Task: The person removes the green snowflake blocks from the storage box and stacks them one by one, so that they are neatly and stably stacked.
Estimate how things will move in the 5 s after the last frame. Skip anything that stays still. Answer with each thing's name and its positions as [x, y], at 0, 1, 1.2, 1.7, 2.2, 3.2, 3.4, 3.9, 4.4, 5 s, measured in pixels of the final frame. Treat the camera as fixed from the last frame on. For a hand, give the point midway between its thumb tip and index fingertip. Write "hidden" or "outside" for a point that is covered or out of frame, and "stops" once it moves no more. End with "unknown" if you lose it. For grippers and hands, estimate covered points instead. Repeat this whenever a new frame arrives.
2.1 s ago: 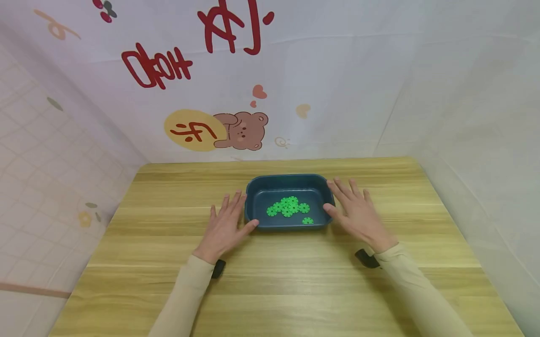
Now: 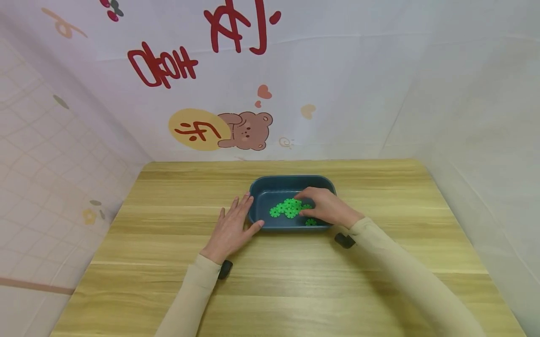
green snowflake block: [297, 210] [297, 210] [297, 210] [298, 209] [297, 207] [308, 204] [312, 204] [327, 203] [341, 204] [352, 208]
right hand: [298, 208] [295, 212] [296, 212] [295, 211] [296, 209] [306, 208] [311, 208] [325, 205] [342, 207] [353, 209]

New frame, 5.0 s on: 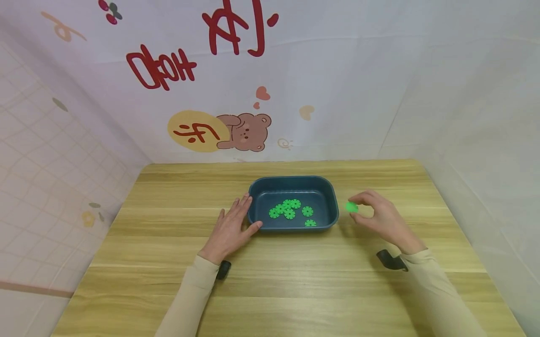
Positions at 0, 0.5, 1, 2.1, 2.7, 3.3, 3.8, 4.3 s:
green snowflake block: [351, 208] [355, 211] [354, 214] [353, 218] [351, 220] [351, 220] [351, 220] hidden
right hand: [352, 209] [356, 213] [355, 217] [353, 221] [357, 213] [339, 197] [306, 193] [283, 196]

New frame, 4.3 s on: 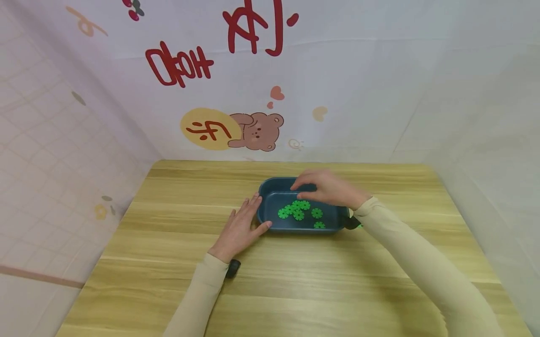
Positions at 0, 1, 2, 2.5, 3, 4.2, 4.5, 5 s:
green snowflake block: [289, 210] [289, 210] [289, 209] [288, 208] [291, 199] [311, 195] [319, 197] [334, 199]
right hand: [295, 197] [287, 208] [287, 213] [287, 210] [290, 202] [310, 200] [317, 201] [332, 204]

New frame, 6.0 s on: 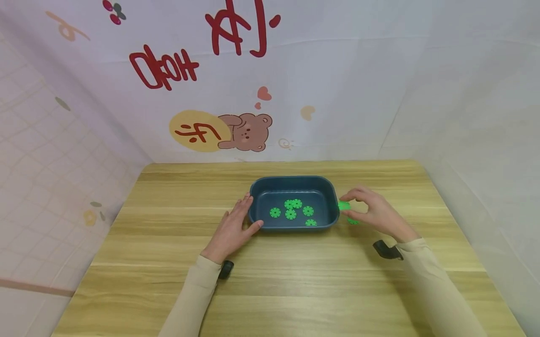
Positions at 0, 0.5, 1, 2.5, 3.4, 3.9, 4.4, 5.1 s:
green snowflake block: [343, 206] [353, 210] [355, 214] [353, 218] [353, 219] [353, 219] [353, 219] hidden
right hand: [344, 209] [353, 214] [354, 217] [352, 221] [351, 207] [326, 202] [304, 197] [282, 199]

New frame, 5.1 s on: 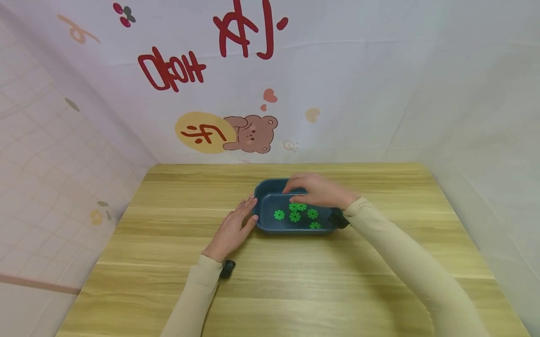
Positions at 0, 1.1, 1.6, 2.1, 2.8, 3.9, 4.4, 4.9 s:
green snowflake block: [279, 214] [279, 214] [278, 215] [279, 215] [279, 207] [291, 195] [299, 194] [312, 195]
right hand: [287, 201] [276, 214] [277, 216] [278, 218] [279, 210] [290, 198] [299, 197] [311, 198]

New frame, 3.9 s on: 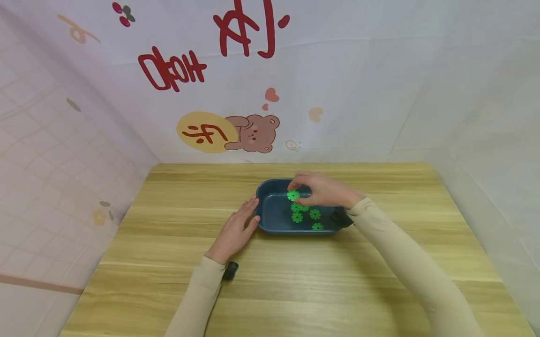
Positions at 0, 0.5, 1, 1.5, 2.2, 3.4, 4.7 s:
green snowflake block: [293, 196] [301, 195] [315, 196] [325, 199] [341, 204] [361, 217] [362, 221]
right hand: [292, 199] [301, 198] [314, 199] [325, 203] [341, 208] [364, 220] [364, 224]

